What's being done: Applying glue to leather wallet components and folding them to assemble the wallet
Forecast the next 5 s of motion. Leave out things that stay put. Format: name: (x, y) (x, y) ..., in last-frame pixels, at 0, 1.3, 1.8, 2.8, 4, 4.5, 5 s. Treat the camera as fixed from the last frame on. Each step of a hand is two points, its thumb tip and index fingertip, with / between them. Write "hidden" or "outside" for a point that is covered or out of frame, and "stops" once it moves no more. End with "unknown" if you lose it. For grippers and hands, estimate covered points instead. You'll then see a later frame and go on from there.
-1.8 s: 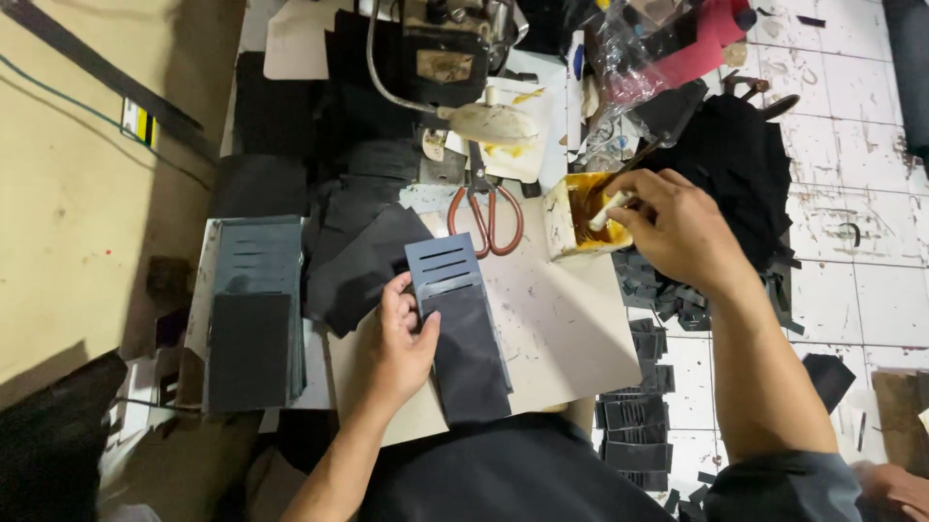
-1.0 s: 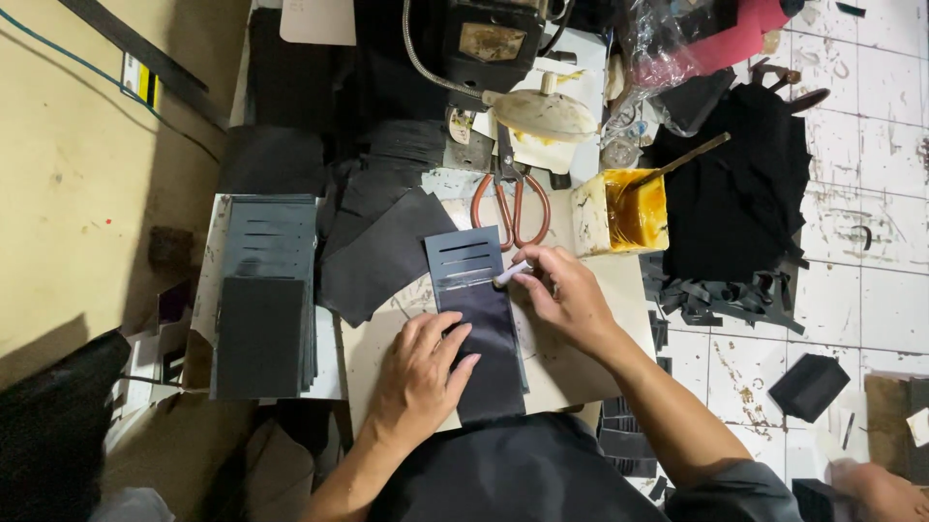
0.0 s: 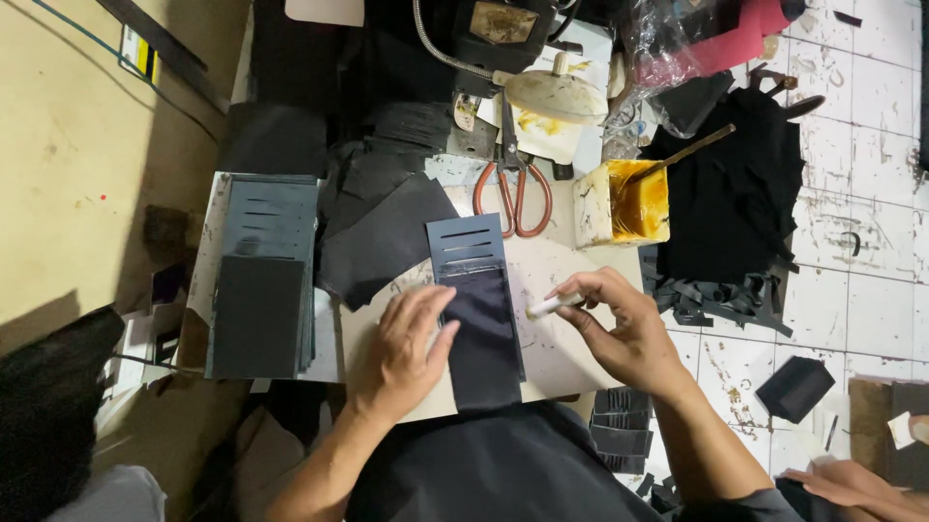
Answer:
white glue applicator stick: (552, 304) (468, 348) (536, 197) (501, 176) stops
left hand: (454, 323)/(458, 290) (416, 265)/(430, 220) (438, 248)/(443, 205) (429, 282)/(431, 257) (460, 305)/(443, 328) stops
right hand: (556, 307)/(554, 289) (471, 348)/(466, 338) (540, 238)/(530, 211) (517, 387)/(507, 350) (493, 274)/(505, 280) (488, 265)/(502, 272) (487, 270)/(514, 244)

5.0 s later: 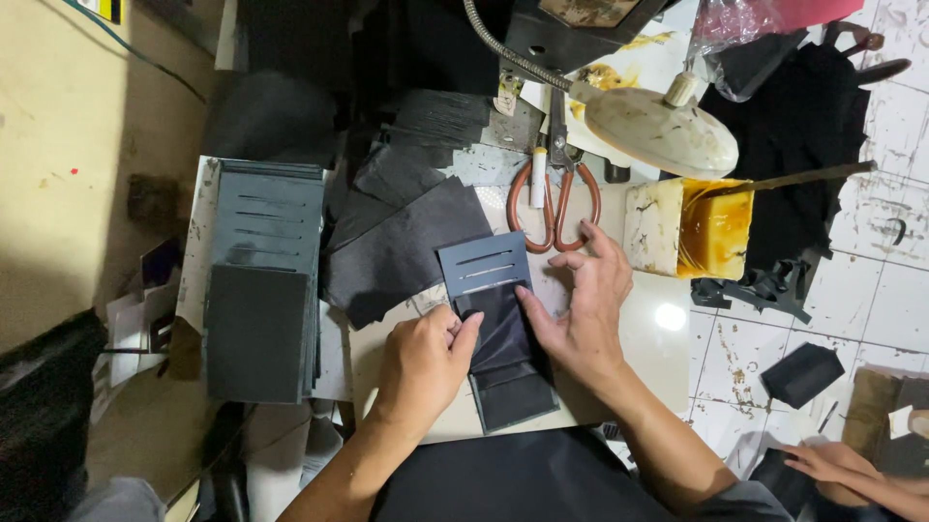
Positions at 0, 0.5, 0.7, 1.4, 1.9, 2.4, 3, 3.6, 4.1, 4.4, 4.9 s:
blue-grey slotted wallet panel with black lining: (499, 331) (502, 331) (503, 333) (501, 340) (508, 333) (505, 325) (498, 317) (509, 333) (514, 356) (505, 390) (451, 337)
left hand: (479, 325)/(456, 343) (474, 332)/(471, 302) (475, 335)/(468, 303) (491, 343)/(489, 301) (438, 314)/(468, 290) (441, 315)/(465, 290) (572, 407)/(532, 314) (457, 434)/(429, 472) (415, 377)/(416, 332) (484, 354)/(461, 303) (488, 323)/(495, 300)
right hand: (515, 285)/(551, 263) (525, 290)/(561, 249) (530, 288)/(563, 248) (509, 284)/(548, 228) (466, 293)/(485, 243) (475, 379)/(474, 300) (531, 265)/(515, 193) (434, 345)/(439, 262) (432, 346)/(424, 259) (587, 348)/(546, 245) (535, 309)/(601, 215)

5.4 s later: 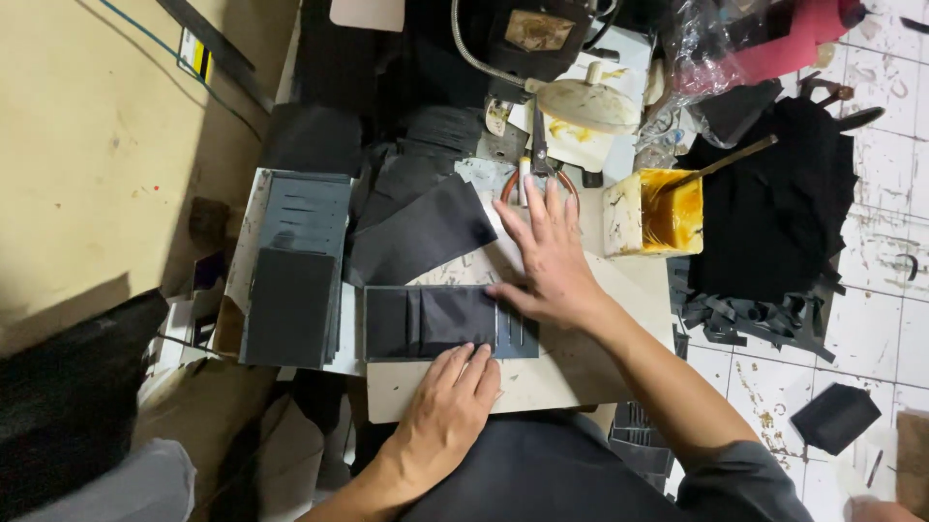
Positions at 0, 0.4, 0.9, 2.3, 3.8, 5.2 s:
white glue applicator stick: (524, 177) (527, 182) (540, 173) (678, 224) (511, 277) (508, 285)
blue-grey slotted wallet panel with black lining: (451, 322) (454, 331) (456, 329) (471, 323) (466, 319) (467, 314)
left hand: (497, 390)/(492, 357) (476, 339)/(471, 311) (476, 325)/(466, 290) (486, 308)/(486, 275) (490, 329)/(486, 299) (489, 327)/(484, 295)
right hand: (489, 286)/(499, 202) (529, 222)/(529, 196) (542, 216)/(538, 185) (688, 227)/(684, 209) (513, 278)/(512, 260) (519, 284)/(502, 272)

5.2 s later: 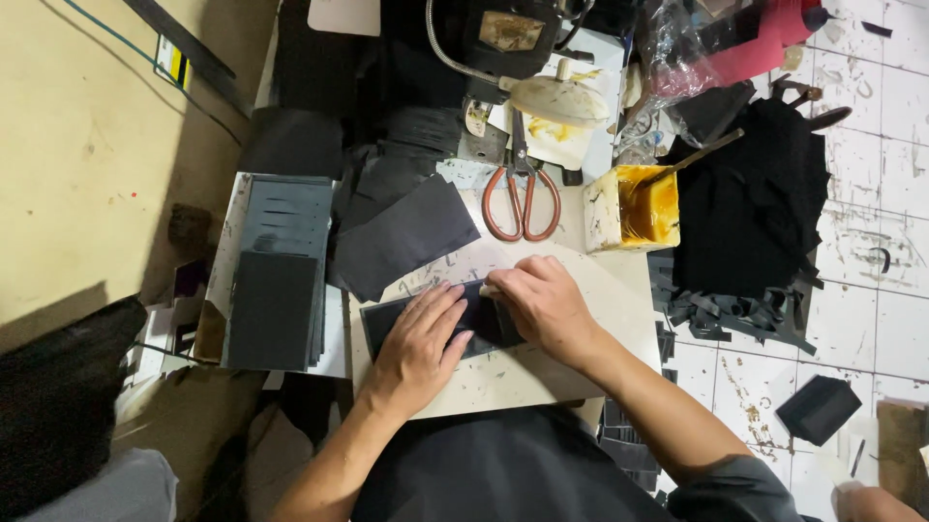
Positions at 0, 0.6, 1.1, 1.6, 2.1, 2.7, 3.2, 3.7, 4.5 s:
white glue applicator stick: (491, 289) (504, 341) (671, 223) (640, 217) (549, 307) (525, 300) (554, 325) (464, 300) (524, 285)
blue-grey slotted wallet panel with black lining: (450, 319) (454, 321) (458, 350) (485, 335) (492, 331) stops
left hand: (473, 331)/(467, 299) (472, 324)/(457, 285) (461, 344)/(454, 315) (471, 326)/(437, 269) (447, 283)/(439, 234) (450, 283)/(436, 230) stops
right hand: (502, 288)/(485, 276) (507, 339)/(493, 329) (687, 237)/(695, 209) (659, 218)/(647, 206) (555, 315)/(549, 293) (528, 300)/(528, 285) (555, 325)/(547, 313) (463, 299)/(458, 292) (529, 304)/(526, 297)

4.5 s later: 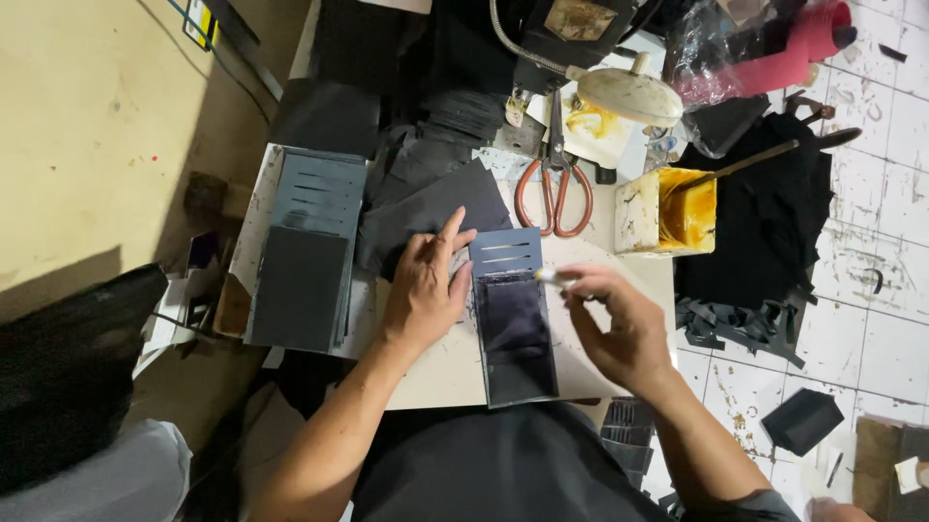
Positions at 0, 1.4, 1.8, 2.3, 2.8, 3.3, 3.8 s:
white glue applicator stick: (556, 276) (554, 175) stops
black rectangular fabric lining piece: (431, 213) (447, 217) (461, 244) (540, 376) (531, 357) (523, 344) (521, 340)
left hand: (470, 265)/(466, 208) (429, 232)/(428, 211) (430, 263)/(438, 248) (509, 366)/(504, 370) (503, 325)/(488, 339) (497, 311)/(480, 329) (487, 311)/(474, 327)
right hand: (563, 295)/(562, 288) (573, 224)/(564, 200) (575, 274)/(587, 222) (553, 348)/(560, 359) (547, 301)/(559, 309) (535, 287)/(552, 296) (533, 297)/(549, 290)

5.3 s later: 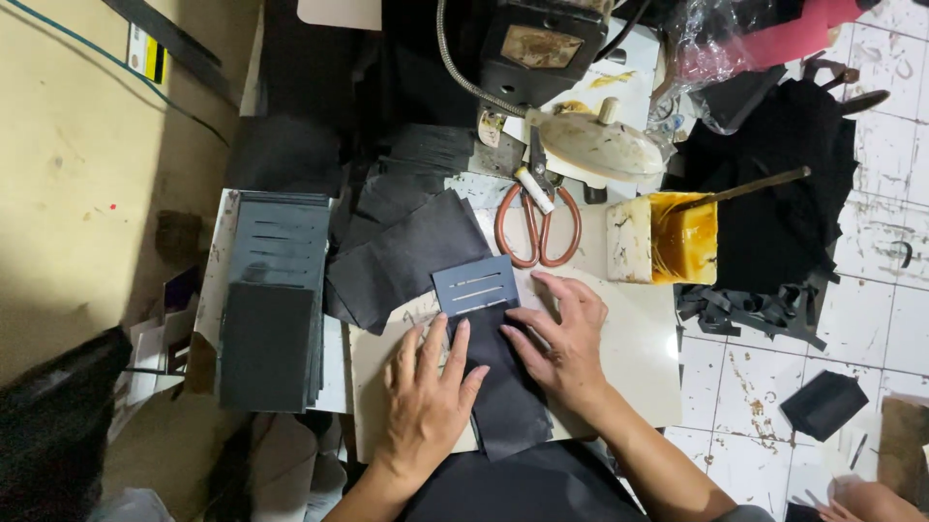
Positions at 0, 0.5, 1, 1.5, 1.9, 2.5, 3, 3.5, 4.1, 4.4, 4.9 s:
left hand: (485, 370)/(467, 324) (486, 366)/(463, 322) (493, 373)/(472, 322) (490, 373)/(465, 320) (475, 369)/(456, 327) (473, 370)/(458, 323) (427, 347)/(453, 331) (435, 341)/(458, 326) (409, 339)/(400, 311) (392, 347)/(374, 320) (385, 347)/(369, 320)
right hand: (504, 332)/(509, 314) (504, 332)/(509, 314) (534, 309)/(562, 273) (514, 317)/(546, 267) (463, 318)/(490, 261) (517, 301)/(541, 245) (461, 324)/(463, 263) (454, 327)/(464, 271) (438, 351)/(445, 274) (410, 288)/(415, 219) (428, 412)/(423, 334)

